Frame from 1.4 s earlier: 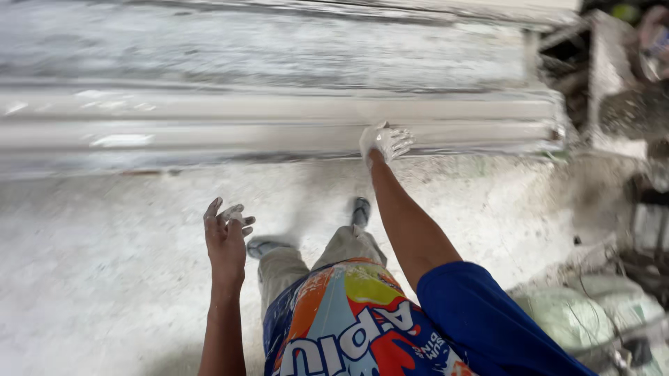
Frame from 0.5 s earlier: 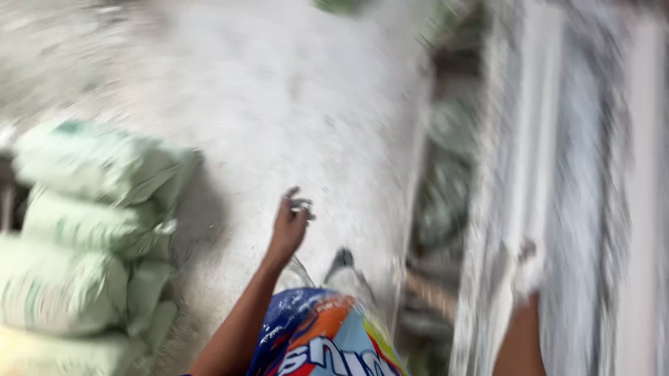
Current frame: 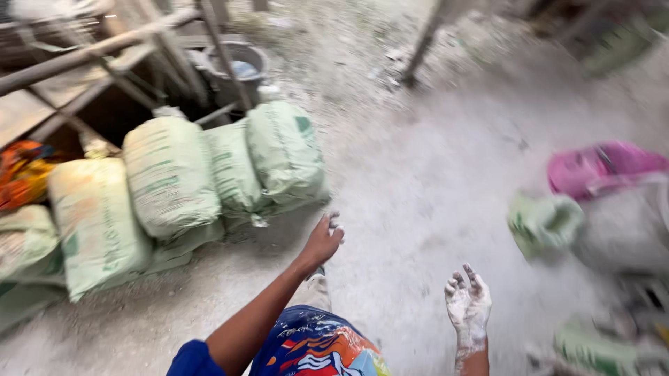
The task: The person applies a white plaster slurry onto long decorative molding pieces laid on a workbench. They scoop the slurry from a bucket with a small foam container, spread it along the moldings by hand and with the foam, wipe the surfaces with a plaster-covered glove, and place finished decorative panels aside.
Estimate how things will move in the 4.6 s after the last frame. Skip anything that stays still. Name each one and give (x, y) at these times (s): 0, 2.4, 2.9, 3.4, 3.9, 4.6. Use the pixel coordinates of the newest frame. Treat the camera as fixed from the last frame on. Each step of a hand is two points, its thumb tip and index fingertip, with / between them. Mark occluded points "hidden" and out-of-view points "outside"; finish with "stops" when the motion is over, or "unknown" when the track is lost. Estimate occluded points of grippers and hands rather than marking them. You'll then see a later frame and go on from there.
bundle of white fiberglass strands: hidden outside (356, 14) outside outside outside
left hand: (340, 232)/(337, 216) outside outside outside outside outside
right hand: (478, 275)/(466, 266) (271, 0)/outside (367, 32)/(370, 29) outside outside outside

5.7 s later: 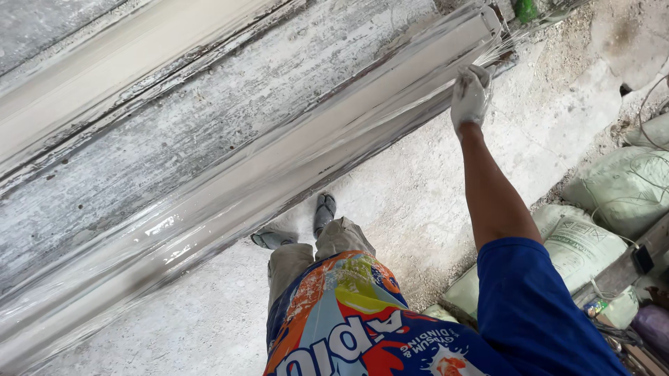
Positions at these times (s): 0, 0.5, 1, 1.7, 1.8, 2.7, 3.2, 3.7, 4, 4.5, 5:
bundle of white fiberglass strands: (303, 167) (277, 182) (236, 211) (177, 245) (168, 252) (121, 270) (101, 303) (25, 337) (29, 344) outside outside
right hand: (467, 62)/(475, 57) (443, 94)/(443, 72) (439, 98)/(435, 77) (422, 86)/(446, 65) (424, 84)/(443, 64) (233, 206)/(239, 198) (211, 210)/(218, 204) (190, 222)/(202, 217) (131, 271)/(143, 263) (113, 277)/(121, 270) (21, 335)/(37, 326)

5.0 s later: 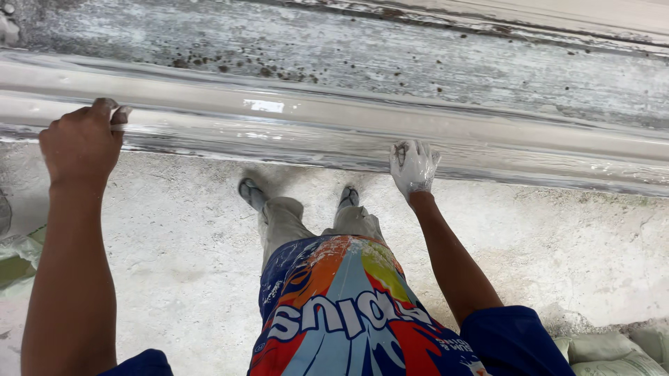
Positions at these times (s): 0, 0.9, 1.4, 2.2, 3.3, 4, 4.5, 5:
bundle of white fiberglass strands: (314, 143) (213, 144) (153, 136) (155, 132) hidden hidden hidden hidden
left hand: (119, 113)/(106, 117) (37, 120)/(41, 121) (21, 122)/(19, 116) (22, 130)/(26, 110) outside outside unknown
right hand: (393, 148)/(401, 150) (298, 146)/(307, 150) (202, 143)/(198, 134) (103, 127)/(89, 120) outside outside outside outside

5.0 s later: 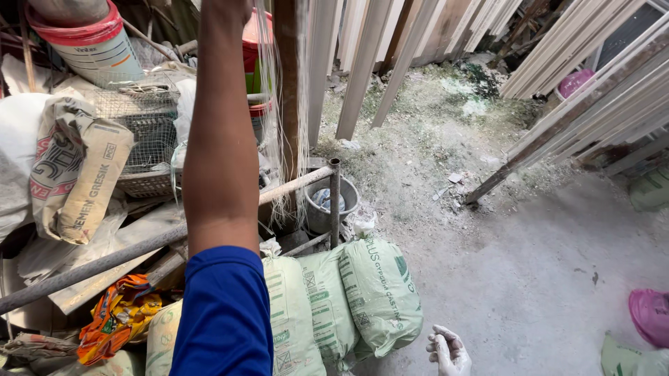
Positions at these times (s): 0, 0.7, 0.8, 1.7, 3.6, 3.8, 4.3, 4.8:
bundle of white fiberglass strands: (268, 94) outside outside hidden hidden hidden hidden hidden
left hand: outside/(267, 0) outside outside unknown
right hand: (439, 333)/(437, 323) outside outside unknown

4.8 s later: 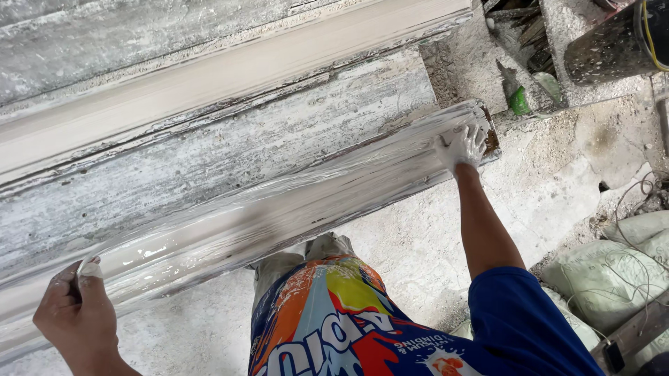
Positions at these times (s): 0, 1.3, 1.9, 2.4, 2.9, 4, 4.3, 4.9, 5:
bundle of white fiberglass strands: (272, 190) (259, 196) (235, 203) (219, 231) (145, 251) (94, 280) (78, 278) (9, 324) (3, 327)
left hand: (89, 273)/(89, 266) (100, 284)/(101, 274) (108, 278)/(109, 271) (50, 301)/(43, 290) outside outside unknown
right hand: (435, 137)/(468, 122) (412, 139)/(426, 136) (350, 168)/(358, 165) (342, 169)/(352, 159) (347, 162)/(356, 155) (240, 205)/(251, 194) (234, 208)/(245, 199) (146, 253)/(159, 248) (146, 253)/(158, 247)

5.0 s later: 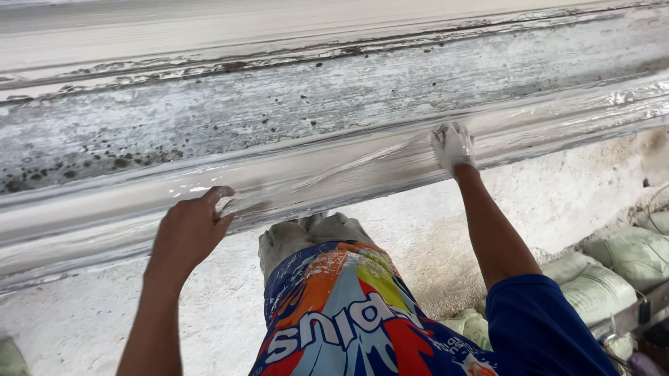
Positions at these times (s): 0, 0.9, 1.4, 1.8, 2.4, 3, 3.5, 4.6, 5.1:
bundle of white fiberglass strands: (334, 170) (220, 202) (137, 214) (91, 229) (18, 241) outside outside outside outside
left hand: (228, 219)/(226, 198) (1, 224)/outside outside outside outside outside outside outside outside
right hand: (430, 135)/(438, 133) (357, 146)/(367, 141) (303, 162)/(316, 157) (267, 170)/(278, 164) (177, 183)/(190, 176) (72, 213)/(81, 205) outside outside outside

